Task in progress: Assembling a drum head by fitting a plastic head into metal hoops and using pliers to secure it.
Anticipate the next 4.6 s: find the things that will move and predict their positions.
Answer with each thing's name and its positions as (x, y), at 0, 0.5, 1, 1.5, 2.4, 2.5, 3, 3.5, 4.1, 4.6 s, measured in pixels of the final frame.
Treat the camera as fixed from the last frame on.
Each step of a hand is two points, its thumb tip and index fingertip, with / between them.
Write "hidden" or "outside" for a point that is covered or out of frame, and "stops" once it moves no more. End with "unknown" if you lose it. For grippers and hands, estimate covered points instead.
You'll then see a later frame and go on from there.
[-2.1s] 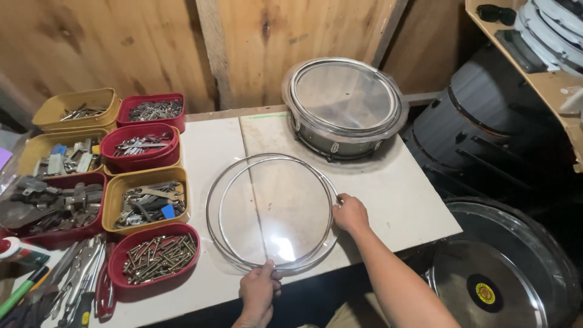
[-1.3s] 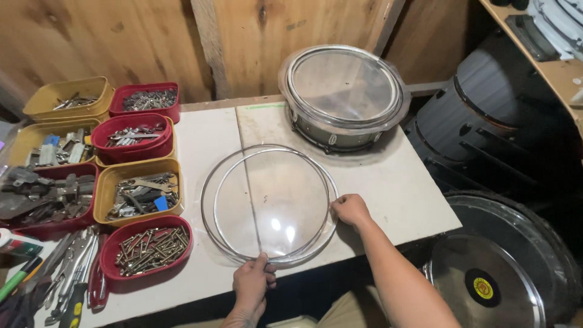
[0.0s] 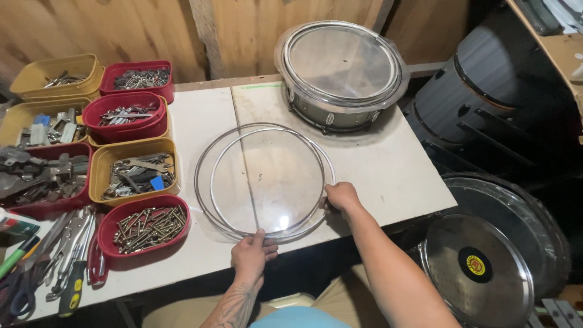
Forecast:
left hand: (261, 230)/(267, 239) (261, 229)/(267, 238) (262, 229)/(268, 239) (257, 228)/(263, 240) (254, 229)/(258, 239) (254, 230)/(259, 240) (254, 229)/(259, 240) (253, 230)/(257, 240) (252, 228)/(257, 238) (251, 229)/(256, 234)
right hand: (330, 190)/(324, 198) (324, 198)/(324, 203) (331, 204)/(331, 212) (329, 208)/(335, 215) (323, 207)/(332, 215) (324, 208)/(332, 215) (322, 206)/(326, 198) (290, 237)/(275, 233) (295, 232)/(290, 233) (344, 214)/(342, 212)

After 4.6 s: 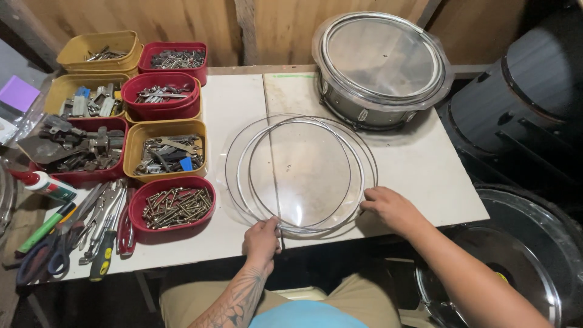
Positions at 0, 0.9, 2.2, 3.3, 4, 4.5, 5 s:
right hand: (369, 213)/(367, 211) (314, 227)/(307, 228) (360, 180)/(360, 176) (360, 188)/(357, 186) (356, 191)/(354, 187) (354, 201)/(353, 209) (357, 209)/(356, 211)

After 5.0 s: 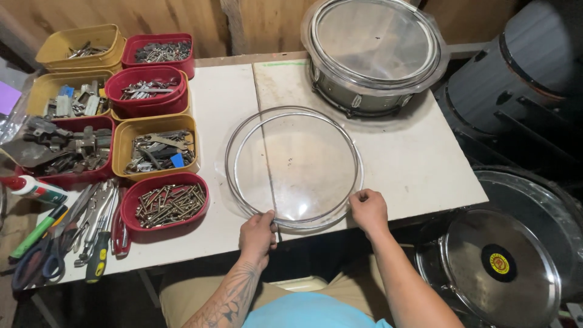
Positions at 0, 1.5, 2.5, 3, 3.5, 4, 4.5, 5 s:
right hand: (352, 198)/(352, 201) (292, 228)/(293, 223) (301, 225)/(303, 242) (290, 229)/(294, 240) (356, 194)/(357, 203) (358, 196)/(359, 203) (356, 196)/(364, 192) (354, 194)/(353, 190)

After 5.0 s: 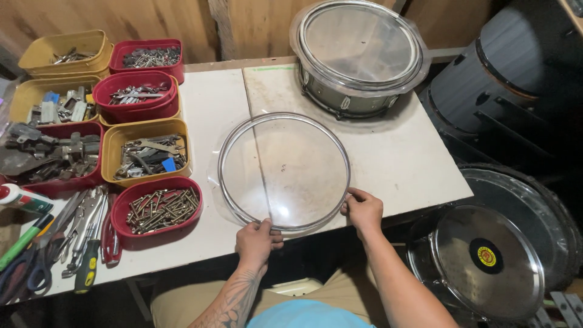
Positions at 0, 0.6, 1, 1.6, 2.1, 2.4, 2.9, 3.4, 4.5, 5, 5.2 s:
left hand: (269, 218)/(272, 230) (269, 222)/(271, 228) (270, 220)/(274, 227) (270, 222)/(273, 230) (269, 221)/(273, 229) (269, 220)/(273, 228) (272, 216)/(278, 227) (273, 217)/(276, 227) (272, 216)/(273, 226) (267, 232)/(278, 202) (273, 228)/(283, 204)
right hand: (347, 194)/(345, 190) (351, 196)/(359, 188) (284, 244)/(293, 247) (287, 237)/(289, 227) (288, 234)/(286, 229) (301, 235)/(305, 232) (292, 223)/(290, 237) (286, 220)/(290, 235) (289, 219)/(286, 223) (287, 219)/(288, 222) (286, 220)/(291, 224)

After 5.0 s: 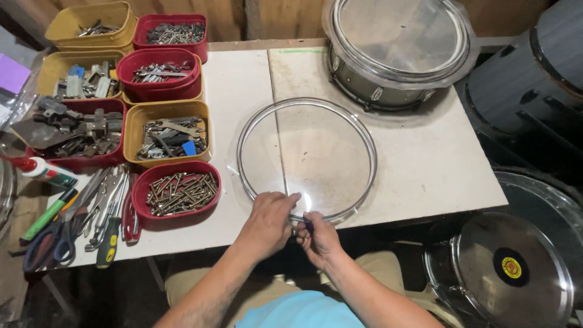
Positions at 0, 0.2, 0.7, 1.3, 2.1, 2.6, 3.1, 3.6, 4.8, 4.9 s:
clear plastic drum head with metal hoops: (306, 159) (306, 160) (303, 162) (304, 162) (305, 162) (305, 162) (302, 163) (307, 164) (314, 169) (314, 169)
left hand: (285, 225)/(298, 196) (291, 221)/(303, 198) (292, 226)/(303, 204) (294, 225)/(308, 203) (293, 223)/(299, 202) (310, 193)/(307, 179) (379, 188)/(373, 190) (379, 191)/(374, 192) (93, 232)/(93, 232) (96, 237)/(95, 238)
right hand: (305, 213)/(306, 216) (304, 214)/(309, 218) (301, 222)/(297, 226) (304, 215)/(299, 229) (305, 218)/(300, 228) (306, 218)/(306, 230) (311, 206)/(311, 218) (376, 227)/(377, 238) (307, 217)/(308, 225) (307, 217)/(308, 225)

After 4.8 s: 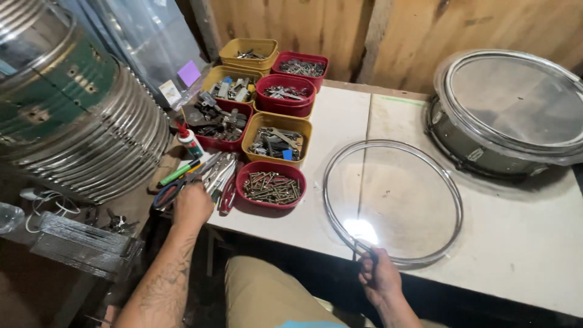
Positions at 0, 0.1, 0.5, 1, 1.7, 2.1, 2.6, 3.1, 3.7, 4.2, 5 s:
silver locking pliers: (214, 171) (214, 171) (215, 171) (196, 158) (263, 174) (211, 148) (319, 256) (342, 268) (345, 267) (344, 267) (339, 273)
left hand: (202, 194)/(201, 194) (202, 198)/(200, 199) (204, 193)/(203, 181) (192, 174)/(191, 181) (255, 202)/(255, 169) (248, 173)/(248, 140) (324, 282)/(338, 265) (342, 291)/(344, 282) (345, 288)/(343, 277) (345, 276)/(343, 285) (307, 306)/(320, 284)

